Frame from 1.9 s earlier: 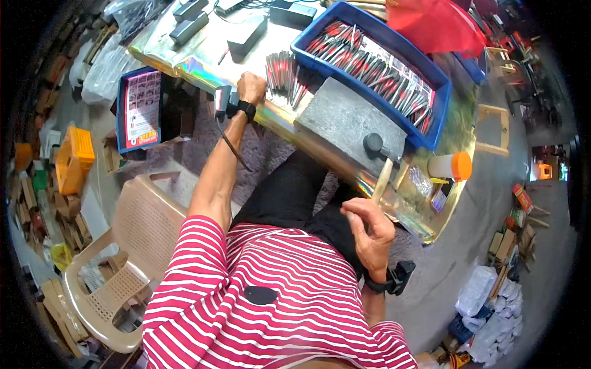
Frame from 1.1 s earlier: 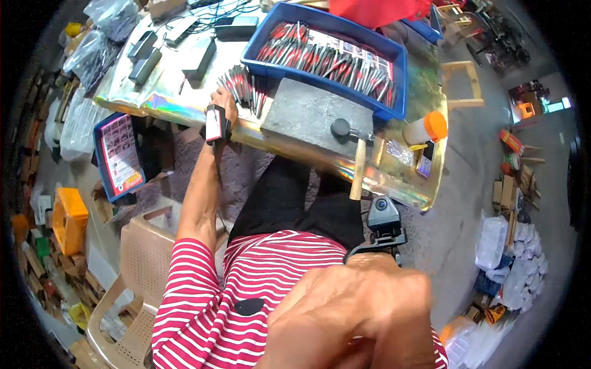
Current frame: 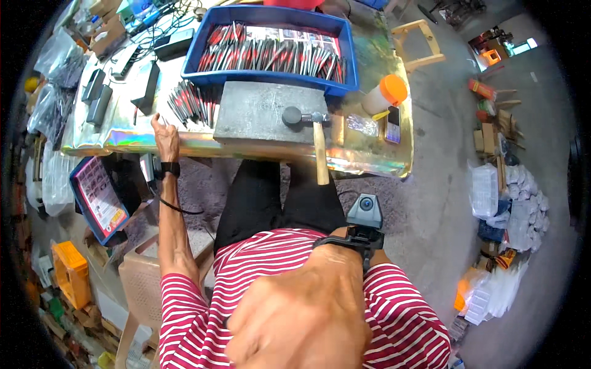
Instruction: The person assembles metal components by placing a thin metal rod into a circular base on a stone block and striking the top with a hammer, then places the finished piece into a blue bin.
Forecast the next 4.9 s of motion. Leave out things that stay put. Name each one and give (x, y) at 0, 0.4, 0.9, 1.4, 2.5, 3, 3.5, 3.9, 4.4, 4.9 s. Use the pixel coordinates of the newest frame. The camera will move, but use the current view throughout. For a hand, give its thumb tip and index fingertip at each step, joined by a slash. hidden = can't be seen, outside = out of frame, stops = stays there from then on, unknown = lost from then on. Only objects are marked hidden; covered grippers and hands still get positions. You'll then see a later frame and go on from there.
slim red and black metal tool: hidden (163, 125) (155, 127) (157, 137) (210, 125) (248, 118) (258, 123) (261, 123) (259, 118) (258, 116)
left hand: (170, 122)/(160, 112) (171, 127)/(152, 120) (163, 128)/(160, 122) (163, 138)/(158, 131) (224, 129)/(219, 124) (261, 122)/(257, 116) (264, 125)/(262, 119) (264, 124)/(263, 118) (266, 123)/(265, 116) (275, 125)/(275, 120)
right hand: outside (314, 173)/(309, 178) (360, 137)/(358, 137) (350, 122)/(349, 121) (350, 121)/(353, 123) (344, 120)/(342, 116) (295, 129)/(292, 126) (293, 130)/(286, 122) (293, 131)/(288, 120) (292, 135)/(290, 124)

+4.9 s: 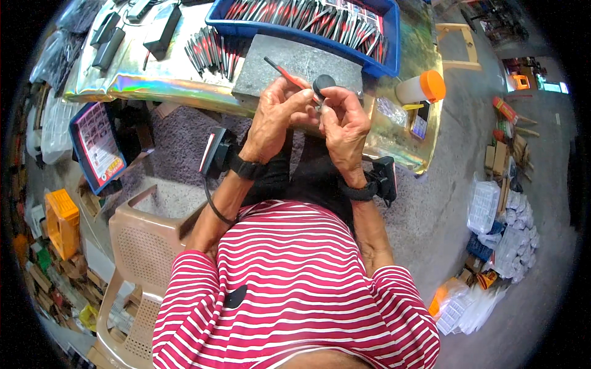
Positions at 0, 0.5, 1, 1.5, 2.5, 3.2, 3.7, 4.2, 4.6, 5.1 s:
wooden-handled hammer: (347, 122) (347, 122) (347, 122) (346, 120) (365, 113) (436, 88) (478, 101) (376, 103) (349, 115) (344, 114)
slim red and black metal tool: (291, 77) (301, 74) (313, 63) (315, 64) (336, 75) (340, 79) (340, 79) (341, 76) hidden hidden
left hand: (309, 91)/(308, 85) (316, 86)/(315, 84) (324, 75)/(323, 74) (325, 74)/(323, 73) (329, 87)/(332, 81) (330, 88)/(335, 80) (333, 87)/(335, 81) (331, 85)/(334, 80) (357, 55)/(351, 46) (380, 54)/(372, 46)
right hand: (324, 106)/(324, 93) (328, 107)/(331, 95) (354, 112)/(356, 100) (345, 131)/(345, 139) (364, 124)/(359, 134) (425, 119)/(432, 111) (433, 126)/(440, 111) (374, 115)/(371, 125) (346, 120)/(337, 130) (337, 125)/(329, 134)

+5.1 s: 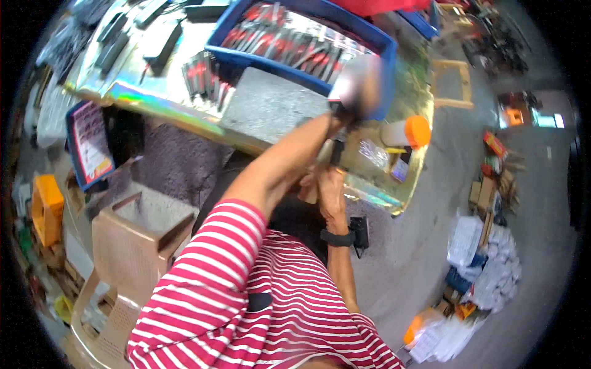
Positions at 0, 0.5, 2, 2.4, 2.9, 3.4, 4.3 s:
slim red and black metal tool: hidden hidden hidden hidden (181, 81) (177, 81) (194, 95)
left hand: (372, 94)/(365, 85) (378, 87)/(376, 78) (196, 81)/(186, 81) (187, 83)/(182, 76) (181, 83)/(183, 79) (179, 85)/(180, 81) (204, 101)/(203, 95)
right hand: (318, 165)/(309, 172) (324, 170)/(317, 169) (336, 165)/(326, 169) (346, 168)/(339, 171) (365, 155)/(363, 153) stops

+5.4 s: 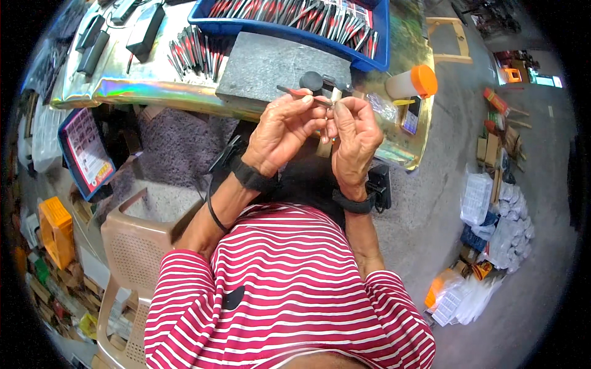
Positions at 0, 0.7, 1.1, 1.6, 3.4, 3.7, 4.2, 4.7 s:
wooden-handled hammer: (334, 98) (334, 98) (334, 98) (334, 98) (332, 117) (341, 116) (386, 100) (468, 100)
slim red and black metal tool: (303, 95) (289, 87) (296, 77) (306, 63) (326, 73) stops
tiny metal pin: (332, 106) (323, 110) (318, 103) hidden hidden hidden hidden hidden
left hand: (305, 95)/(313, 94) (309, 95)/(312, 91) (313, 84)/(315, 83) (316, 75)/(316, 75) (317, 83)/(320, 77) (318, 83)/(323, 76) (320, 85)/(326, 76) (319, 84)/(329, 74)
right hand: (342, 105)/(338, 105) (331, 107)/(330, 109) (328, 101)/(322, 95) (345, 113)/(339, 102) (328, 121)/(320, 126) (339, 121)/(331, 122) (385, 123)/(383, 118) (438, 136)/(444, 126)

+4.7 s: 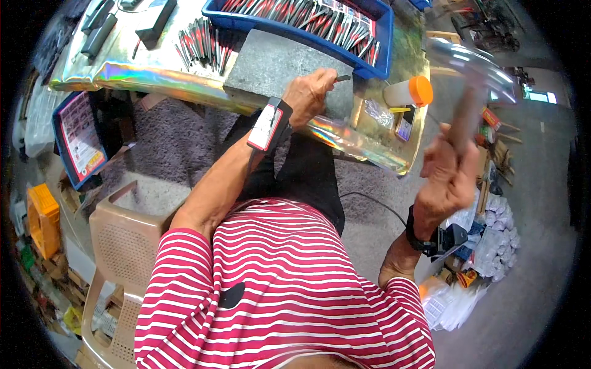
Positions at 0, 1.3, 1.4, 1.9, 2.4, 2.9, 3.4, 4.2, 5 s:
wooden-handled hammer: (466, 111) (338, 114) (337, 114) (332, 117) stops
slim red and black metal tool: (335, 80) (294, 61) (293, 61) (301, 51) (358, 27) (375, 47) hidden hidden hidden
left hand: (324, 88)/(335, 79) (308, 63)/(311, 69) (308, 63)/(311, 69) (317, 52)/(313, 53) (364, 40)/(353, 38) (377, 55)/(365, 48) (380, 55)/(371, 50) (197, 66)/(198, 64) (188, 51)/(178, 49)
right hand: (436, 142)/(441, 134) (337, 118)/(324, 125) (337, 118)/(324, 125) (329, 121)/(316, 128) (334, 130)/(323, 135) (372, 124)/(369, 123) (363, 112)/(362, 110) (364, 106)/(368, 111) (365, 103)/(371, 112)

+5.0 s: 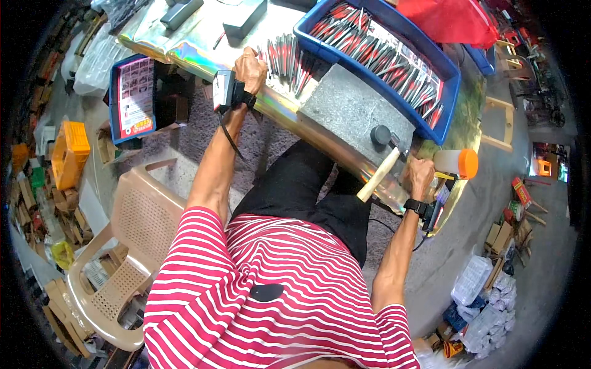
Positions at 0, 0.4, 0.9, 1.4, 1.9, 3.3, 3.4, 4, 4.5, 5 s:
slim red and black metal tool: hidden hidden hidden (240, 53) (236, 58) (343, 105) (359, 118) (369, 136) (368, 138) (367, 127)
tiny metal pin: hidden hidden hidden hidden (419, 162) (410, 156) (407, 156) (387, 162) (386, 163) (381, 161)
left hand: (266, 61)/(256, 55) (260, 62)/(253, 52) (259, 62)/(248, 56) (248, 57)/(244, 54) (241, 57)/(240, 58) (355, 119)/(356, 107) (368, 134)/(371, 125) (374, 140)/(380, 144) (374, 141)/(380, 146) (379, 146)/(380, 140)
right hand: (414, 158)/(417, 167) (414, 162)/(414, 166) (413, 158)/(413, 165) (415, 163)/(414, 166) (425, 166)/(421, 165) (419, 161)/(415, 154) (416, 161)/(411, 152) (394, 166)/(394, 157) (392, 166)/(395, 157) (386, 164)/(388, 156)

